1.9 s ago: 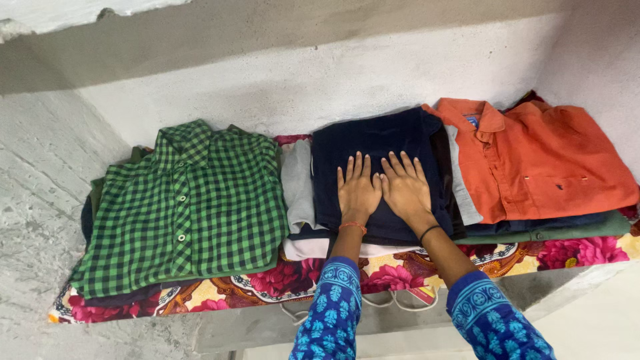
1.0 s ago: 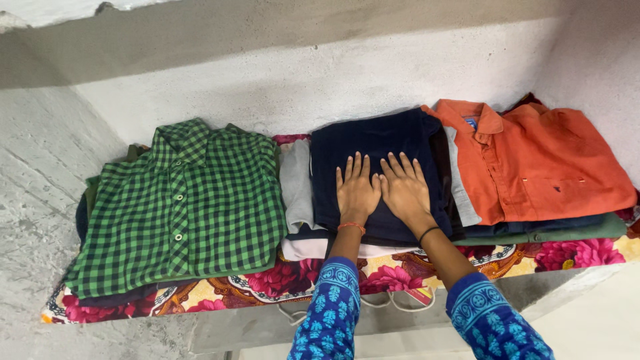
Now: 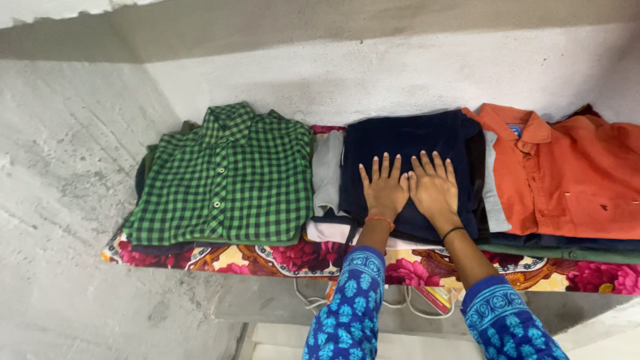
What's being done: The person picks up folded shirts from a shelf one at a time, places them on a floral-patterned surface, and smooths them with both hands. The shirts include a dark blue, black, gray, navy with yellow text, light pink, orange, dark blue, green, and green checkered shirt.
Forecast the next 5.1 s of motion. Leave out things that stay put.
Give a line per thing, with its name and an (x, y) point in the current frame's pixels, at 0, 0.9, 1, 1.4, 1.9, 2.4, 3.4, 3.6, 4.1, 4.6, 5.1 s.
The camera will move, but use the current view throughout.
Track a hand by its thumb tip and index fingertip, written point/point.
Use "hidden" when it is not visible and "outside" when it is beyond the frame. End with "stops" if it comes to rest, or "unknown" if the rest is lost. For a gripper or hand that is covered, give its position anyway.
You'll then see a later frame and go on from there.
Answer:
folded dark blue garment: (406, 172) (406, 172) (406, 172) (406, 172) (422, 173) (424, 171) (413, 179) (412, 174) (410, 174) (412, 172) (423, 169)
left hand: (406, 175)/(398, 154) (396, 191)/(373, 170) (382, 185)/(365, 169) (321, 183)/(331, 170) (313, 186)/(324, 170) (322, 185)/(333, 174) (338, 194)/(351, 180) (338, 195)/(346, 178) (345, 200)/(353, 186) (353, 199)/(362, 191) (352, 163)/(372, 177)
right hand: (412, 174)/(414, 158) (409, 198)/(413, 176) (410, 198)/(414, 176) (367, 215)/(383, 180) (391, 178)/(386, 177) (404, 177)/(394, 174) (362, 215)/(371, 188) (372, 193)/(381, 184) (382, 186)/(389, 202) (376, 194)/(383, 183) (421, 165)/(417, 166)

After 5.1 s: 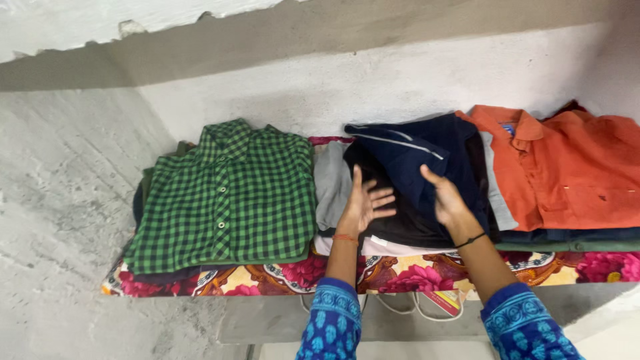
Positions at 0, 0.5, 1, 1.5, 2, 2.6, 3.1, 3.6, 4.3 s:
folded dark blue garment: (425, 170) (416, 184) (419, 176) (421, 187) (419, 184) (414, 189) (406, 191) (403, 214) (343, 335)
left hand: (353, 170)/(372, 182) (360, 189)/(373, 190) (355, 191)/(369, 187) (335, 184)/(372, 182) (343, 170)/(362, 165) (352, 168)/(364, 169) (347, 172)/(353, 171) (337, 218)/(345, 211) outside
right hand: (422, 166)/(417, 167) (395, 239)/(377, 243) (502, 220)/(461, 195) (494, 152)/(456, 174) (487, 150)/(467, 155) (471, 157)/(450, 161) (450, 175)/(448, 143) (456, 199)/(442, 157) (402, 313)/(365, 270)

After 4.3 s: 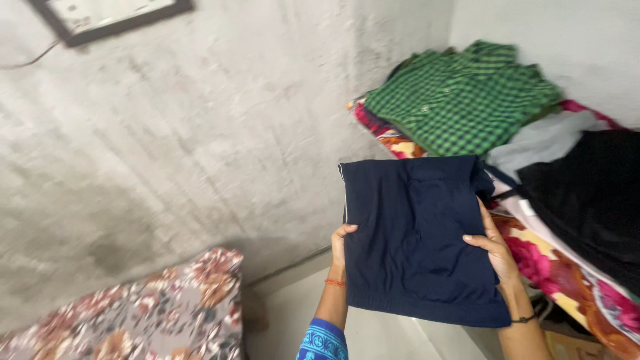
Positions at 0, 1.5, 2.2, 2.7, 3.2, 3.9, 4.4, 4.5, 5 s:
folded dark blue garment: (418, 238) (238, 313) outside outside outside outside outside outside hidden
left hand: (353, 228)/(364, 224) outside outside outside outside outside (259, 278)/(244, 258) (284, 265)/(271, 244) (411, 210)/(399, 185)
right hand: (467, 239)/(471, 199) (183, 357)/(163, 315) outside outside outside outside (259, 286)/(244, 261) (282, 273)/(271, 246) (407, 216)/(403, 186)

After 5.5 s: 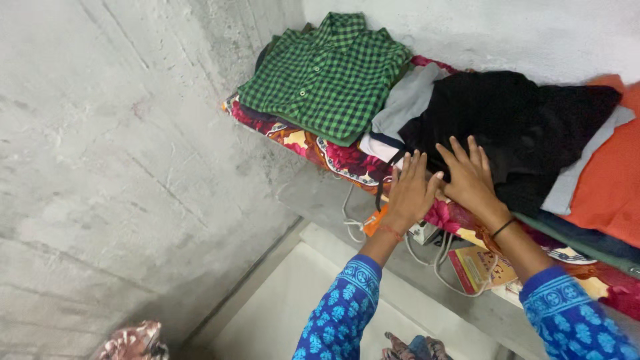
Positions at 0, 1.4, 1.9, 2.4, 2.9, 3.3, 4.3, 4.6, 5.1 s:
folded black garment: (505, 130) (489, 137) (482, 145) (482, 157) (476, 163) (480, 160) (480, 154) (459, 163) (360, 199)
left hand: (440, 176)/(422, 152) (433, 96)/(445, 112) (481, 125)/(450, 131) (462, 121)/(460, 117) (459, 123)/(465, 133) (457, 125)/(462, 131) (437, 127)/(440, 123) (404, 136)/(400, 127) (305, 192)/(301, 179)
right hand: (435, 177)/(436, 144) (532, 152)/(578, 148) (500, 145)/(524, 131) (510, 145)/(536, 138) (522, 130)/(512, 141) (518, 139)/(513, 136) (533, 139)/(520, 136) (513, 137)/(498, 135) (397, 159)/(380, 152)

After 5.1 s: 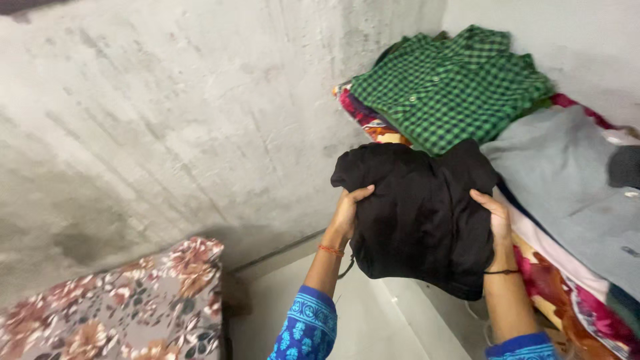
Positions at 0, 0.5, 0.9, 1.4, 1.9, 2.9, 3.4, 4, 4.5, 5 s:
folded black garment: (420, 215) (267, 240) (168, 335) outside outside outside outside hidden hidden hidden
left hand: (370, 187)/(372, 175) (206, 252)/(211, 241) outside outside outside outside outside (304, 298)/(294, 274) (467, 237)/(477, 210) (515, 234)/(529, 217)
right hand: (474, 192)/(460, 180) (292, 202)/(280, 205) (175, 289)/(162, 298) outside outside outside outside (306, 298)/(300, 272) (475, 240)/(486, 208) (521, 234)/(540, 210)

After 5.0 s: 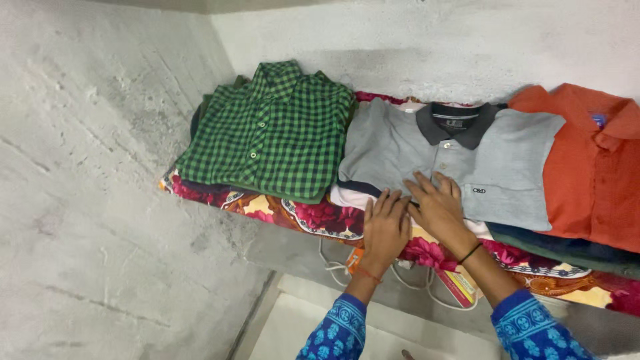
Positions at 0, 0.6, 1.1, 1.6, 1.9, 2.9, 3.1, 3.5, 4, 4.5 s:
gray polo shirt with dark collar: (448, 165) (448, 165) (448, 165) (448, 165) (448, 165) (455, 165) (456, 166) (458, 168) (461, 172) (444, 176)
left hand: (407, 212)/(407, 193) (389, 216)/(395, 193) (390, 204)/(390, 180) (387, 194)/(388, 177) (373, 188)/(374, 171) (357, 139)/(359, 131) (373, 128)/(361, 130) (386, 135)/(379, 131) (407, 153)/(389, 133) (389, 143)/(381, 139)
right hand: (408, 205)/(407, 180) (415, 177)/(418, 174) (392, 202)/(401, 189) (394, 211)/(399, 184) (393, 203)/(397, 184) (432, 143)/(436, 142) (427, 149)/(432, 143) (387, 179)/(392, 154) (430, 169)/(433, 162) (478, 160)/(481, 133)

